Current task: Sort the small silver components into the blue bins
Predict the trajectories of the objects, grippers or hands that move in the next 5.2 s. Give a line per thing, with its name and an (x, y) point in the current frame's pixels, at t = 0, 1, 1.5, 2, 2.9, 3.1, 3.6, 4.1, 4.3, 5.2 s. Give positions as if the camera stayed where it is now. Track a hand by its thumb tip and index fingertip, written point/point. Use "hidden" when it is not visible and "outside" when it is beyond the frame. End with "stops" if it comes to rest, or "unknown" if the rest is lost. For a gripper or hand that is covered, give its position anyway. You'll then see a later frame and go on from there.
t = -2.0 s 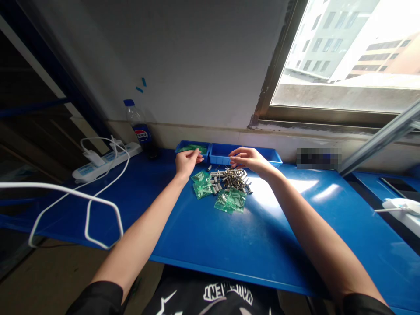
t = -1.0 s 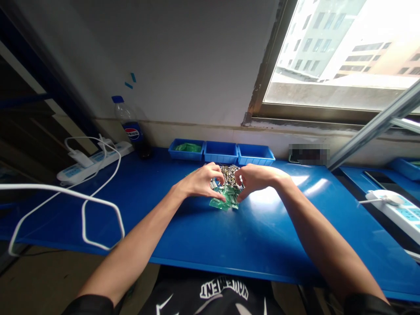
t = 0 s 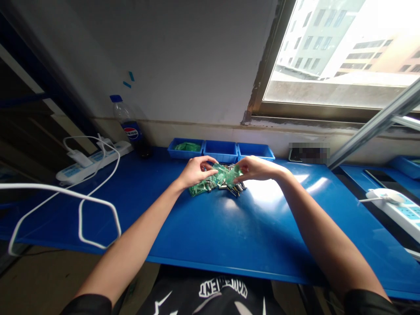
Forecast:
green plastic parts bag: (226, 176) (214, 172) (215, 171) (218, 159) (193, 141) (191, 145) hidden hidden hidden hidden
green plastic parts bag: (195, 176) (195, 176) (195, 176) (195, 176) (198, 173) (196, 173) (202, 161) (207, 163) (207, 162) (192, 145)
left hand: (219, 172)/(218, 165) (197, 148)/(195, 153) (211, 169)/(207, 168) (214, 163)/(210, 163) (198, 178)/(194, 171) (197, 179)/(192, 171) (202, 159)/(199, 154) (207, 162)/(202, 157) (207, 161)/(201, 157) (195, 192)/(196, 180)
right hand: (234, 183)/(242, 178) (222, 167)/(226, 172) (212, 178)/(218, 166) (216, 161)/(218, 162) (198, 140)/(199, 135) (196, 147)/(197, 142) (205, 157)/(208, 155) (211, 163)/(212, 158) (211, 161)/(211, 153) (201, 147)/(193, 142)

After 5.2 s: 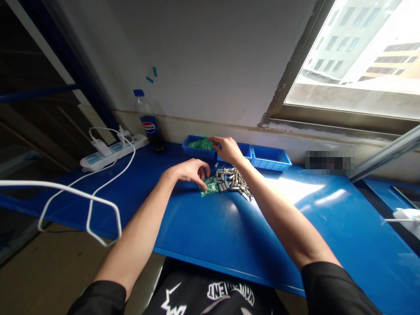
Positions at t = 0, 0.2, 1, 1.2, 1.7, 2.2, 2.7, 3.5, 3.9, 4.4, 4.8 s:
green plastic parts bag: (210, 186) (209, 178) (223, 162) (221, 160) (209, 129) (200, 140) (207, 141) stops
small silver cylinder: hidden hidden hidden hidden hidden hidden hidden hidden hidden (230, 161) (232, 149)
left hand: (206, 191)/(207, 179) (209, 182)/(207, 176) (223, 164)/(218, 164) (218, 160)/(215, 162) (202, 158)/(202, 159) (204, 160)/(204, 160) (219, 168)/(222, 169) (213, 163)/(219, 162) (216, 165)/(221, 164) (236, 164)/(233, 163) (236, 153)/(234, 149)
right hand: (215, 146)/(208, 140) (216, 148)/(210, 144) (228, 163)/(227, 165) (223, 162)/(225, 159) (213, 131)/(212, 123) (204, 139)/(204, 136) (236, 156)/(239, 165) (251, 170)/(260, 182) (251, 169)/(260, 182) (251, 167)/(257, 179) (249, 164)/(247, 166)

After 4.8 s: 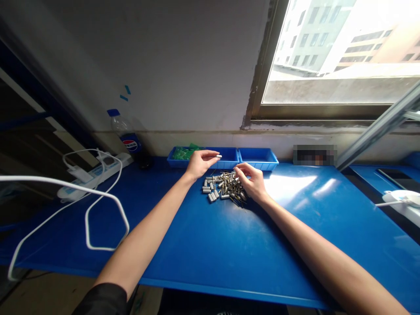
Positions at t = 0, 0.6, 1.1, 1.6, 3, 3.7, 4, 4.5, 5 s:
thin metal pin: hidden hidden hidden hidden hidden hidden hidden (229, 170) (239, 164)
left hand: (222, 160)/(219, 155) (210, 173)/(214, 172) (208, 173)/(214, 173) (217, 174)/(223, 172) (214, 173)/(220, 172) (218, 172)/(218, 175) (217, 171)/(216, 175) (226, 172)/(224, 173) (220, 175)/(219, 174)
right hand: (235, 169)/(234, 171) (234, 171)/(234, 176) (233, 170)/(233, 175) (231, 173)/(230, 167) (241, 165)/(239, 164) (241, 165)/(239, 164) (241, 166)/(238, 165) (233, 172)/(233, 164) (240, 164)/(240, 165)

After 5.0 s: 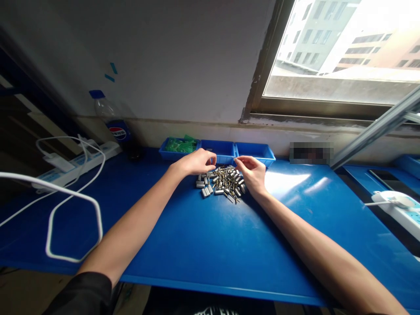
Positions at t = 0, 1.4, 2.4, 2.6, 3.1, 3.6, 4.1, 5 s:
left hand: (215, 170)/(214, 169) (225, 167)/(225, 163) (217, 168)/(221, 165) (220, 165)/(223, 161) (221, 169)/(223, 164) (204, 177)/(211, 181) (205, 177)/(210, 181) (217, 168)/(217, 168)
right hand: (236, 160)/(237, 161) (228, 167)/(227, 165) (235, 162)/(234, 159) (230, 165)/(229, 162) (230, 164)/(229, 163) (242, 156)/(243, 153) (241, 157)/(241, 155) (240, 158)/(239, 158)

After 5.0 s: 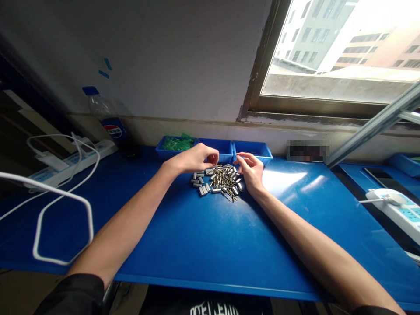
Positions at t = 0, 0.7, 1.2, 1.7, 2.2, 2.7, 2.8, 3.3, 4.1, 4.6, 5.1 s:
left hand: (214, 166)/(215, 167) (218, 171)/(222, 168) (214, 171)/(219, 171) (214, 166)/(220, 169) (224, 161)/(226, 155) (217, 169)/(225, 165) (216, 169)/(224, 169) (214, 168)/(222, 170) (227, 164)/(226, 157) (215, 171)/(221, 169) (214, 170)/(220, 171)
right hand: (237, 156)/(236, 156) (238, 157)/(239, 150) (237, 158)/(237, 152) (238, 159)/(237, 153) (229, 163)/(227, 160) (237, 156)/(238, 151) (236, 157)/(238, 150) (236, 159)/(235, 154) (228, 164)/(226, 162) (235, 157)/(237, 150) (234, 159)/(234, 153)

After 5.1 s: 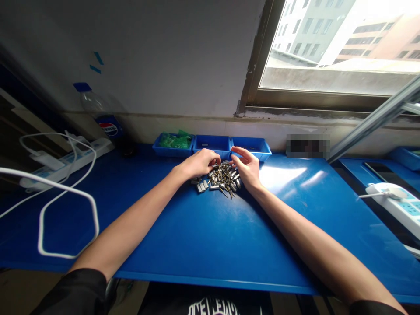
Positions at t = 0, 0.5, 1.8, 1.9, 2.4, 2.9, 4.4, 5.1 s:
thin metal pin: hidden hidden hidden (213, 163) (222, 159) hidden hidden hidden
left hand: (212, 167)/(218, 167) (211, 167)/(217, 166) (204, 168)/(216, 166) (208, 165)/(218, 163) (221, 161)/(219, 157) (214, 172)/(218, 165) (218, 161)/(220, 154) (194, 167)/(204, 165)
right hand: (231, 155)/(232, 149) (231, 155)/(230, 150) (233, 156)/(230, 155) (232, 156)/(229, 155) (226, 160)/(226, 158) (237, 154)/(235, 146) (224, 161)/(224, 160) (235, 152)/(235, 149)

